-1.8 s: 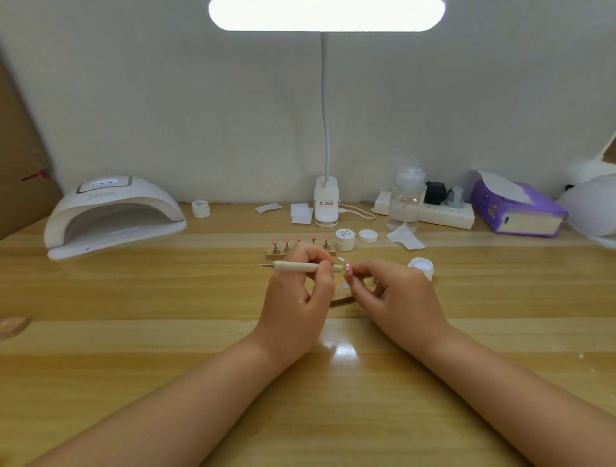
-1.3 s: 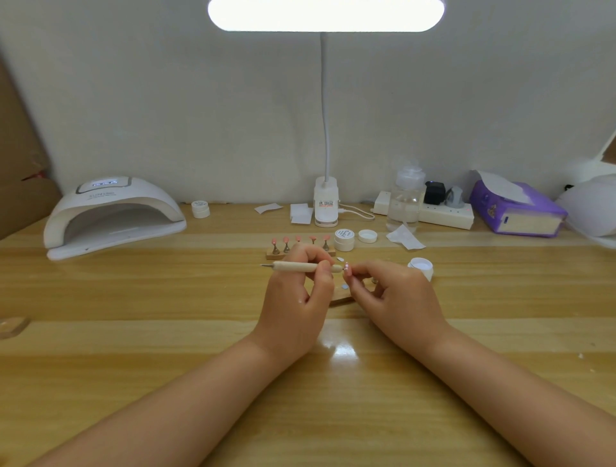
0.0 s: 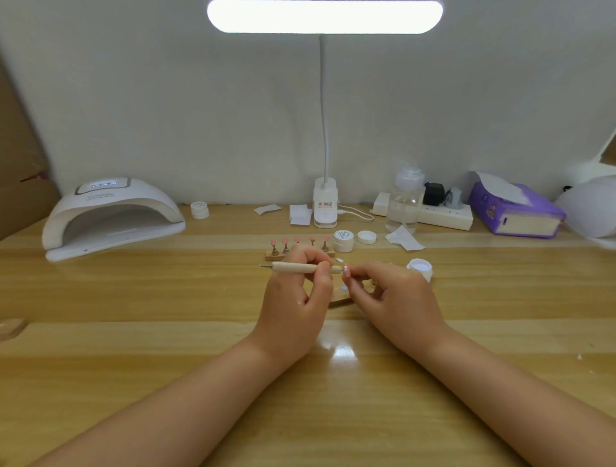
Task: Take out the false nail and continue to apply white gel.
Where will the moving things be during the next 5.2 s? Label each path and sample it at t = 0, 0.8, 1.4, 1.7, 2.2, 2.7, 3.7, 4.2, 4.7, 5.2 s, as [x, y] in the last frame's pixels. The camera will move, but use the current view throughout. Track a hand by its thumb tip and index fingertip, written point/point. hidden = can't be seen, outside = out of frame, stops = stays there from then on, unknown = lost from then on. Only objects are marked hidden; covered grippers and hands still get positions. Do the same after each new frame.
small pink false nail on metal holder: [346, 271] [348, 270] [346, 271] [347, 272] [347, 271] [349, 269] [345, 280] stops
left hand: [328, 262]/[334, 267] [326, 261]/[334, 266] [328, 262]/[336, 269] [327, 263]/[335, 268] [328, 263]/[334, 268] [319, 253]/[327, 254] stops
right hand: [347, 278]/[343, 275] [348, 278]/[343, 274] [348, 279]/[342, 275] [348, 278]/[342, 274] [348, 278]/[344, 275] [348, 276]/[344, 272] [345, 281]/[342, 283] [348, 289]/[365, 305] [413, 271]/[430, 245] [409, 272]/[427, 268]

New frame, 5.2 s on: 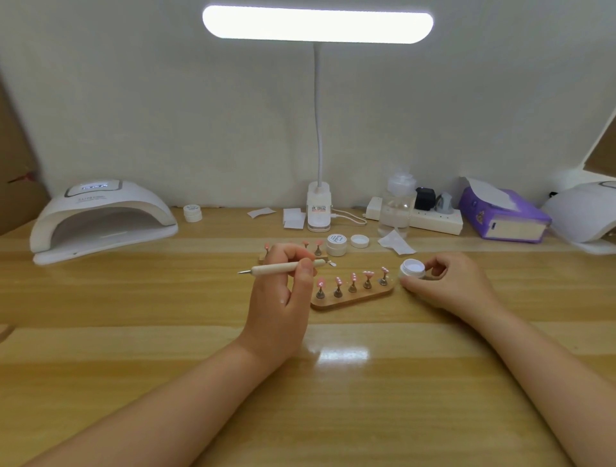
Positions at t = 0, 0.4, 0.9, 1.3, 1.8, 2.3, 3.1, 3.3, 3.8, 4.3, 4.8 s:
wooden-handled dotting tool: [286, 268] [279, 260] [295, 269] [304, 274] [301, 270] [283, 256] [274, 256] [273, 253] stops
open jar of white gel: [412, 270] [368, 269] [352, 280] [351, 283] [351, 284] [349, 281] [402, 248] [426, 252] [421, 266] stops
left hand: [309, 257]/[316, 258] [304, 254]/[311, 257] [323, 261]/[327, 269] [329, 269]/[333, 276] [325, 265]/[330, 275] [303, 246]/[308, 254] [294, 251]/[306, 249] [290, 243]/[307, 248] [279, 237]/[298, 250] [274, 237]/[293, 249] [278, 238]/[292, 253]
right hand: [401, 276]/[418, 272] [356, 286]/[373, 267] [346, 298]/[355, 276] [346, 301]/[355, 279] [345, 302]/[353, 280] [341, 299]/[357, 284] [390, 254]/[408, 248] [416, 254]/[436, 252] [414, 267]/[436, 252] [318, 292]/[320, 298] [316, 288]/[321, 300]

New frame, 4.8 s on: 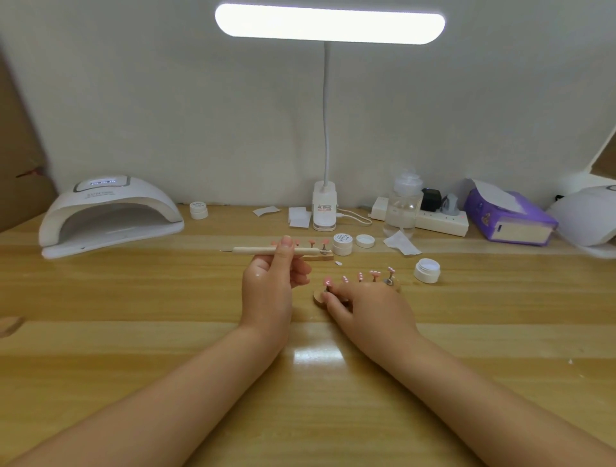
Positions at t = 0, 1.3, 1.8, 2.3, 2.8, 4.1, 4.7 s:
wooden-handled dotting tool: [276, 250] [277, 250] [289, 253] [299, 265] [305, 266] [296, 264] [302, 268]
large pink false nail on metal holder: [328, 287] [327, 294] [349, 281] stops
left hand: [286, 237]/[300, 252] [287, 238]/[301, 251] [301, 242]/[318, 257] [322, 261]/[333, 264] [327, 262]/[338, 266] [320, 257]/[331, 261] [326, 261]/[335, 268]
right hand: [323, 287]/[328, 299] [328, 294]/[325, 297] [348, 290]/[348, 290] [347, 288]/[345, 287] [349, 291]/[344, 289] [348, 288]/[344, 288] [348, 286]/[344, 284]

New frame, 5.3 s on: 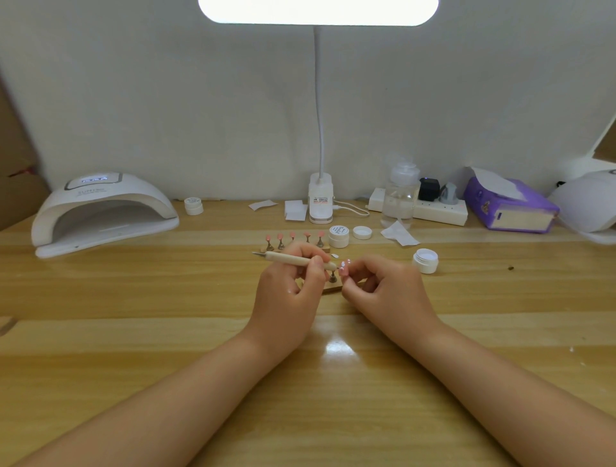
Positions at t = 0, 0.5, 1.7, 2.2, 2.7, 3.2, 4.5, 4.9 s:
left hand: [320, 255]/[331, 262] [320, 257]/[331, 262] [315, 253]/[324, 259] [317, 256]/[327, 262] [317, 257]/[330, 265] [315, 252]/[324, 257] [329, 261]/[337, 265] [330, 262]/[337, 267]

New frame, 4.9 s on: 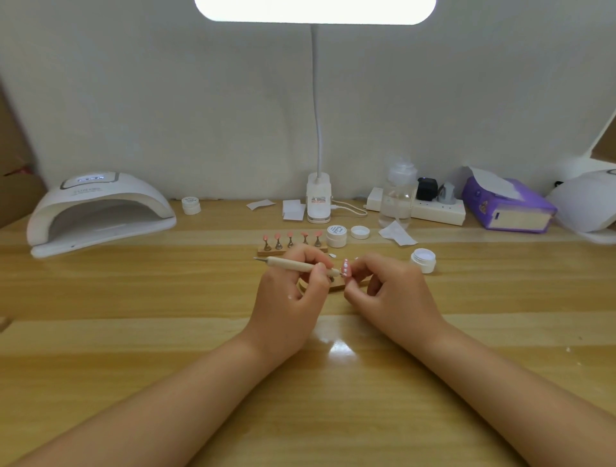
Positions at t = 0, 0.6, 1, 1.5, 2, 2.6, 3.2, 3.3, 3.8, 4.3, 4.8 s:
wooden-handled dotting tool: [298, 266] [298, 265] [298, 264] [292, 263] [298, 266] [297, 265] [297, 264] [298, 264] [285, 259] [275, 248] [266, 246]
large pink false nail on metal holder: [346, 270] [346, 269] [346, 269] [346, 269] [346, 269] [346, 269] [346, 269] [346, 269] [349, 268] [340, 252] [311, 270]
left hand: [327, 262]/[334, 266] [326, 261]/[335, 266] [326, 261]/[335, 267] [321, 258]/[330, 262] [325, 262]/[333, 266] [326, 262]/[333, 265] [322, 261]/[331, 264] [324, 260]/[332, 264] [310, 250]/[321, 248] [295, 239]/[305, 239] [287, 235]/[297, 234]
right hand: [347, 281]/[345, 279] [348, 281]/[345, 278] [347, 280]/[345, 278] [348, 281]/[345, 277] [348, 279]/[345, 277] [348, 281]/[345, 277] [347, 280]/[344, 277] [347, 280]/[344, 277] [347, 276]/[345, 274] [341, 258]/[340, 261] [309, 267]/[307, 275]

